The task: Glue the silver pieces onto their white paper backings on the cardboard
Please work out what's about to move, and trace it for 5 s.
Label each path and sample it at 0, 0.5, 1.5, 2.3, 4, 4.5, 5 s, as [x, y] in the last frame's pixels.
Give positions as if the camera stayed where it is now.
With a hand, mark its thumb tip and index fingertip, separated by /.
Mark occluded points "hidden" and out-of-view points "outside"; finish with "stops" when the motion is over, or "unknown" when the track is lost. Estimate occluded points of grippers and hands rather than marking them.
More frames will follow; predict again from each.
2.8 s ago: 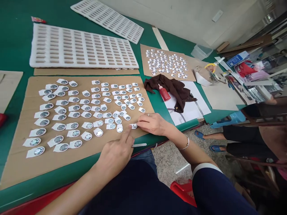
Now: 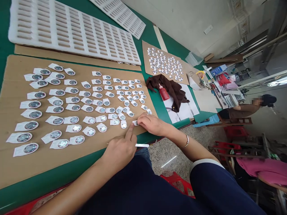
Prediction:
metal tweezers: [136, 145] [136, 145] [136, 145] [135, 146] hidden outside [67, 149]
right hand: [140, 124]/[139, 126] [140, 124]/[139, 126] [140, 123]/[139, 125] [142, 124]/[141, 125] [175, 91]/[178, 88] [162, 96]/[164, 94] [171, 96]/[169, 94]

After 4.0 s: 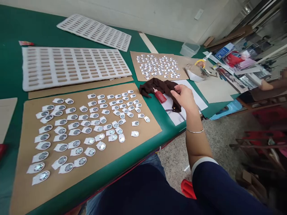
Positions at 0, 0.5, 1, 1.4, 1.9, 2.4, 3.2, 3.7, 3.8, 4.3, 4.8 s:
metal tweezers: hidden [0, 166] [69, 174] [82, 171] [53, 191] [34, 189] [62, 178] [98, 150] [101, 150] [103, 149] [106, 149]
red glue bottle: [160, 96] [159, 98] [167, 96] [180, 84] [168, 98] stops
silver piece on white backing: [113, 138] [113, 138] [113, 138] [113, 138] [113, 138] [113, 139] [118, 145] [113, 146] stops
right hand: [172, 92]/[175, 88] [160, 99]/[163, 97] [169, 97]/[169, 95] [186, 87]/[185, 85] [167, 99]/[174, 96] [115, 142]/[116, 138] [117, 146]/[120, 142] [116, 147]/[113, 146] [116, 147]/[114, 146] [116, 146]/[115, 144] [116, 148]/[115, 146]

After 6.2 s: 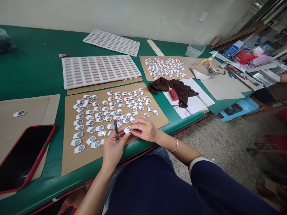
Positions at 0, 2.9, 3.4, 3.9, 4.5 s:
metal tweezers: [117, 130] [66, 140] [89, 147] [108, 152] [118, 149]
red glue bottle: [174, 94] [174, 94] [174, 94] [166, 89] [147, 74]
left hand: [130, 132]/[126, 127] [70, 138]/[85, 132] unknown
right hand: [131, 130]/[130, 129] [129, 129]/[130, 130] [157, 97]/[158, 95] unknown

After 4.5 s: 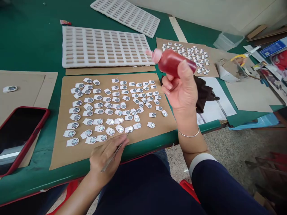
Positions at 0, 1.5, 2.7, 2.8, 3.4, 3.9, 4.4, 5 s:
metal tweezers: [115, 153] [134, 154] [133, 156] [133, 156] [133, 156] [133, 156] [133, 157] [124, 155]
red glue bottle: [173, 63] [130, 113] [128, 116] [128, 115] [129, 115] [129, 115] stops
left hand: [126, 141]/[128, 135] [128, 146]/[134, 142] [128, 146]/[133, 143] [128, 146]/[133, 142] [128, 147]/[133, 142] [127, 147]/[133, 142] [126, 147]/[133, 143] [127, 144]/[131, 143]
right hand: [183, 58]/[170, 62] [116, 126]/[125, 117] [114, 128]/[123, 119] [114, 127]/[123, 119] [114, 126]/[124, 119] [114, 126]/[124, 118] [116, 123]/[125, 116] [116, 123]/[126, 115]

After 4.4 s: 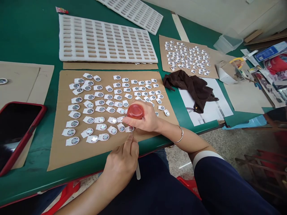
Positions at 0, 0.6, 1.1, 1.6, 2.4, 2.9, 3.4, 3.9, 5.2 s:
metal tweezers: [136, 156] [128, 155] [117, 149] [111, 131] stops
red glue bottle: [135, 112] [135, 112] [134, 115] [152, 128] [153, 129] [153, 131] stops
left hand: [130, 146]/[136, 143] [130, 143]/[135, 143] [126, 139]/[129, 139] [127, 130]/[125, 133] [125, 130]/[124, 133] [124, 130]/[124, 133] [123, 130]/[124, 134] [125, 130]/[124, 134] [126, 130]/[124, 132]
right hand: [121, 122]/[129, 115] [121, 122]/[130, 114] [120, 126]/[130, 116] [141, 131]/[149, 122] [142, 131]/[149, 123] [143, 133]/[149, 125] [142, 137]/[149, 128] [142, 136]/[149, 127] [144, 134]/[149, 127]

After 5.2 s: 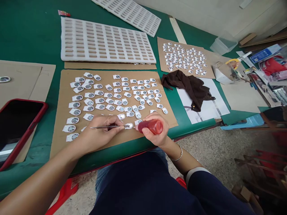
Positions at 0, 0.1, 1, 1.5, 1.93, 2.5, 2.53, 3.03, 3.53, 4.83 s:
metal tweezers: [109, 127] [109, 127] [109, 127] [109, 126] [108, 126] [113, 120] [113, 120] [112, 118] [122, 130] [130, 138]
red glue bottle: [151, 127] [151, 127] [150, 127] [148, 128] [157, 123] [155, 80] [156, 80] [157, 81] [141, 93] [135, 99]
left hand: [125, 126]/[123, 129] [125, 126]/[123, 129] [125, 126]/[123, 129] [125, 126]/[122, 129] [125, 126]/[123, 128] [128, 115]/[127, 116] [128, 115]/[126, 116] [126, 115]/[125, 116] [127, 123]/[131, 123] [128, 127]/[133, 125]
right hand: [142, 129]/[147, 122] [142, 129]/[147, 122] [140, 129]/[146, 122] [139, 131]/[144, 123] [154, 123]/[156, 116] [151, 68]/[152, 69] [151, 69]/[152, 70] [153, 71]/[154, 70] [127, 97]/[134, 91] [121, 105]/[130, 100]

